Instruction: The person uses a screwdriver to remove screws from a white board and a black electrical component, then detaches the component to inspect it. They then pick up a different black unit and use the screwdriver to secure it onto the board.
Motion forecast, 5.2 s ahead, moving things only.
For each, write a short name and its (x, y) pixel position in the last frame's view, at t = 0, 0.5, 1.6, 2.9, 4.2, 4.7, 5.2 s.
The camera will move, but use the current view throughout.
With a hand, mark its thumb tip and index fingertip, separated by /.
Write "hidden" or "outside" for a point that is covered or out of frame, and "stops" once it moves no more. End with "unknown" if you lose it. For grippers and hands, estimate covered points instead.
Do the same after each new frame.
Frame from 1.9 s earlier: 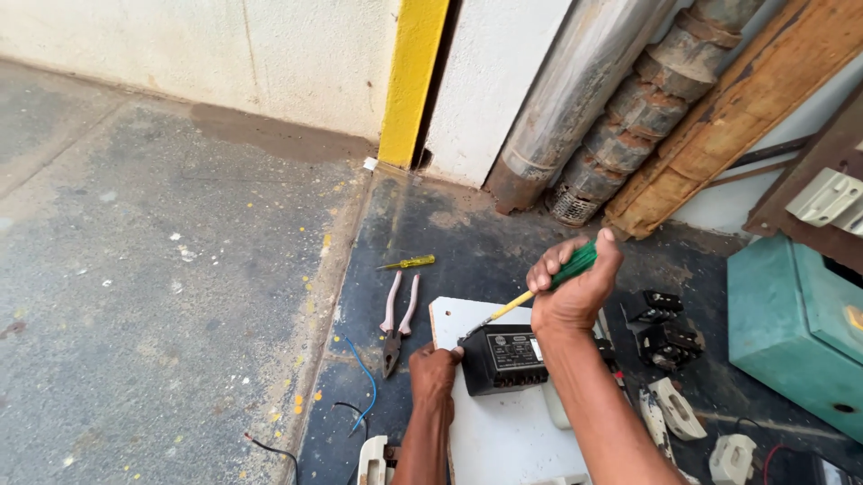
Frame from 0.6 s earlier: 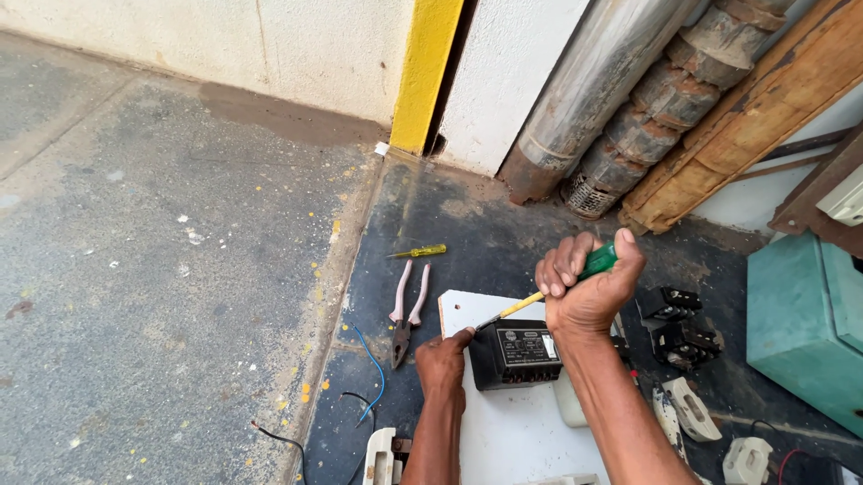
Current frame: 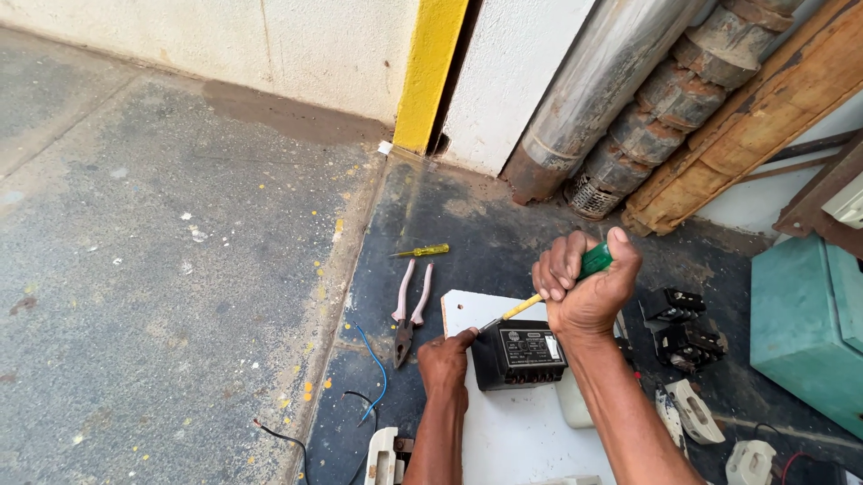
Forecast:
green-handled screwdriver with yellow shaft: (547, 292) (544, 292) (505, 305) (498, 306) (495, 308) (500, 305) (503, 297)
left hand: (475, 334)/(465, 340) (474, 333)/(461, 338) (463, 356)/(464, 333) (471, 369)/(466, 338) (472, 376)/(464, 343) stops
right hand: (619, 229)/(579, 277) (599, 238)/(568, 285) (543, 251)/(528, 294) (483, 291)/(513, 250) (498, 295)/(505, 273) (508, 294)/(507, 270) (513, 283)/(525, 247)

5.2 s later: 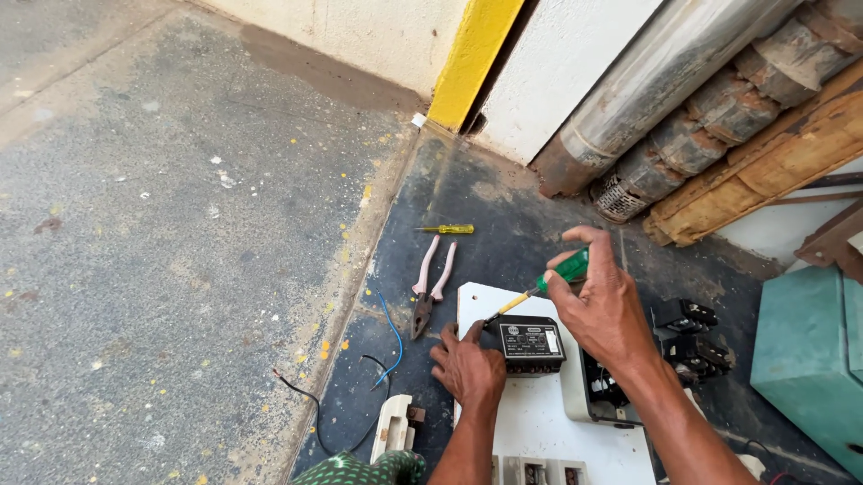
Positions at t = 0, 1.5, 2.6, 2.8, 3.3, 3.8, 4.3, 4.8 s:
green-handled screwdriver with yellow shaft: (539, 287) (552, 281) (532, 297) (531, 299) (527, 296) (528, 295) (516, 299) (530, 299)
right hand: (553, 275)/(569, 240) (558, 273)/(591, 239) (540, 294)/(553, 265) (537, 297)/(548, 273) (532, 275)/(538, 275) (528, 283)/(540, 260) (521, 297)/(524, 268) (531, 289)/(551, 268)

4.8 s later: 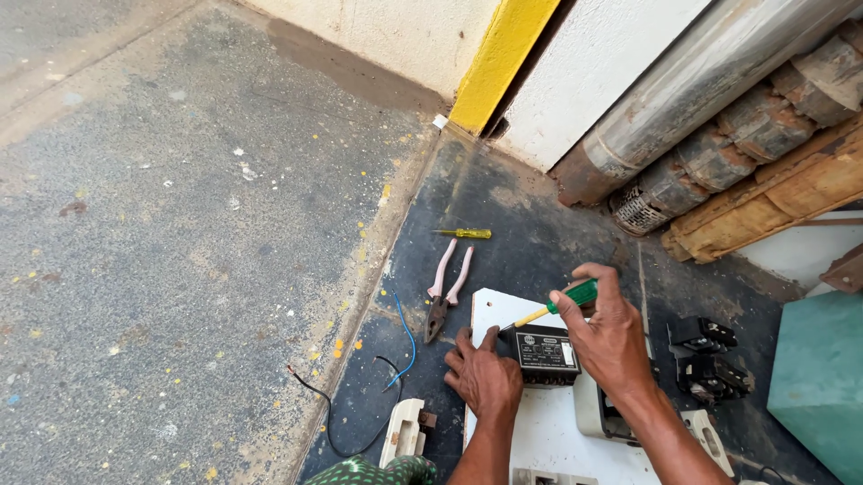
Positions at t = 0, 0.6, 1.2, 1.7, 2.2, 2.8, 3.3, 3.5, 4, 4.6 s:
right hand: (554, 297)/(575, 277) (556, 296)/(578, 277) (559, 299)/(578, 279) (554, 296)/(572, 275) (556, 301)/(572, 280) (553, 299)/(562, 265) (550, 298)/(557, 271) (556, 302)/(568, 275) (560, 301)/(574, 269) (560, 304)/(577, 275)

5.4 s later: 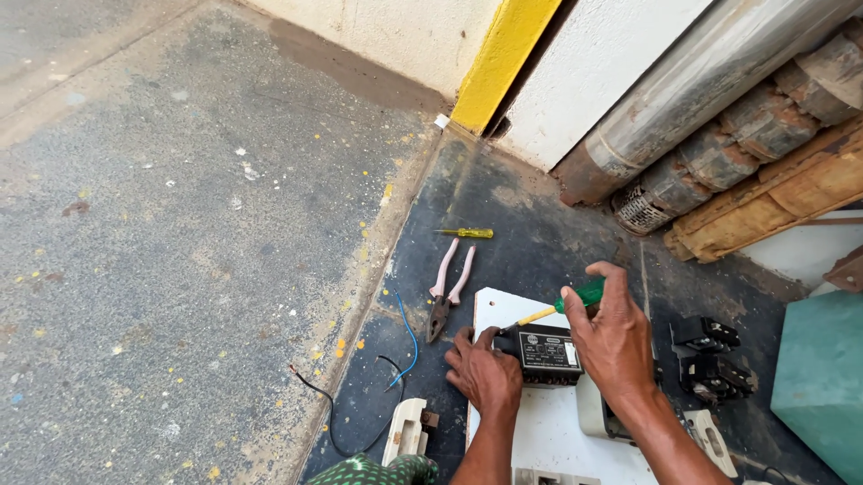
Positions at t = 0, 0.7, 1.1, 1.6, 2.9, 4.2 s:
left hand: (496, 357)/(496, 333) (499, 358)/(499, 334) (499, 358)/(496, 332) (499, 360)/(496, 332) (500, 360)/(498, 331) (513, 387)/(488, 342)
right hand: (565, 294)/(590, 270) (558, 299)/(574, 273) (555, 305)/(565, 278) (559, 298)/(575, 266) (558, 299)/(571, 270) (556, 295)/(565, 270)

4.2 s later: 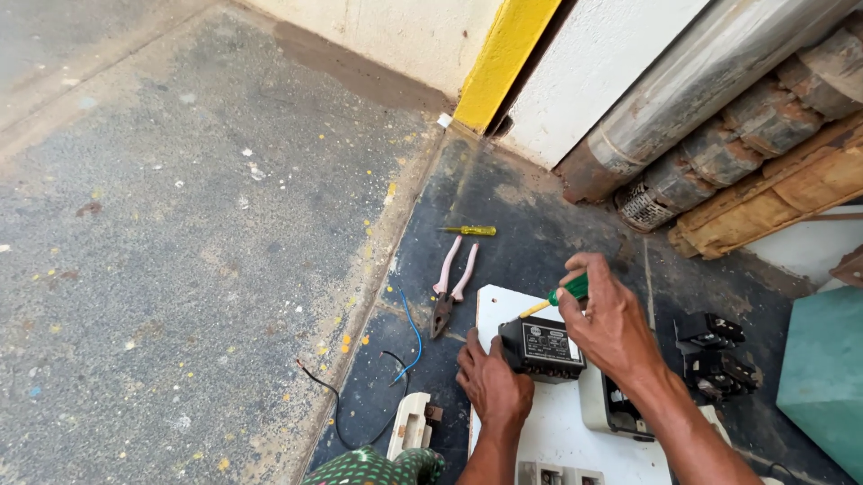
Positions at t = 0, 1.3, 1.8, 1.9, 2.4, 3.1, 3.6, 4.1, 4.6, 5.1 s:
left hand: (518, 385)/(493, 341) (519, 389)/(494, 340) (519, 390)/(495, 340) (519, 390)/(494, 341) (519, 387)/(492, 338) (518, 383)/(497, 325) stops
right hand: (561, 293)/(570, 268) (558, 282)/(567, 258) (560, 276)/(570, 253) (558, 279)/(569, 261) (560, 282)/(563, 262) (557, 282)/(566, 266) (562, 277)/(565, 256) (565, 281)/(577, 259) (563, 277)/(570, 259) (561, 272)/(564, 253)

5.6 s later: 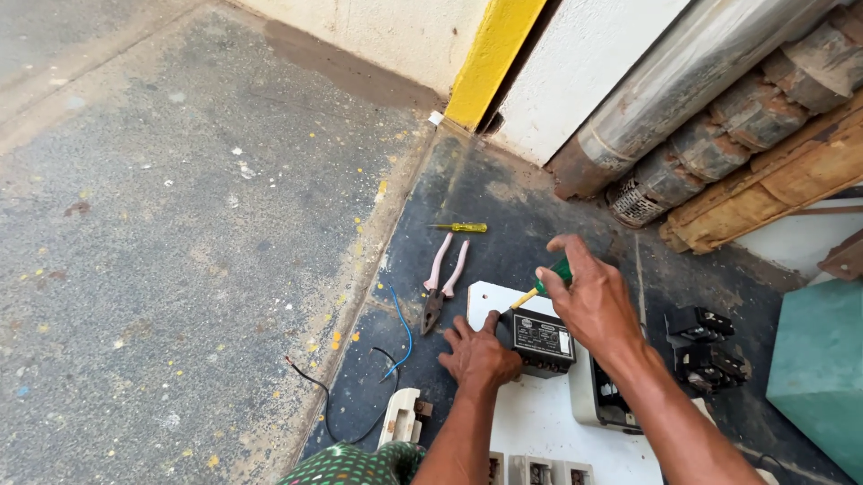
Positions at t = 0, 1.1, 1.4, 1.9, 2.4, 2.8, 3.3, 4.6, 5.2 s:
left hand: (515, 373)/(492, 315) (512, 375)/(489, 315) (524, 375)/(498, 297) (510, 375)/(502, 310) (512, 375)/(500, 307) (514, 378)/(500, 308) (516, 377)/(495, 306) (515, 364)/(483, 307) (514, 367)/(481, 306)

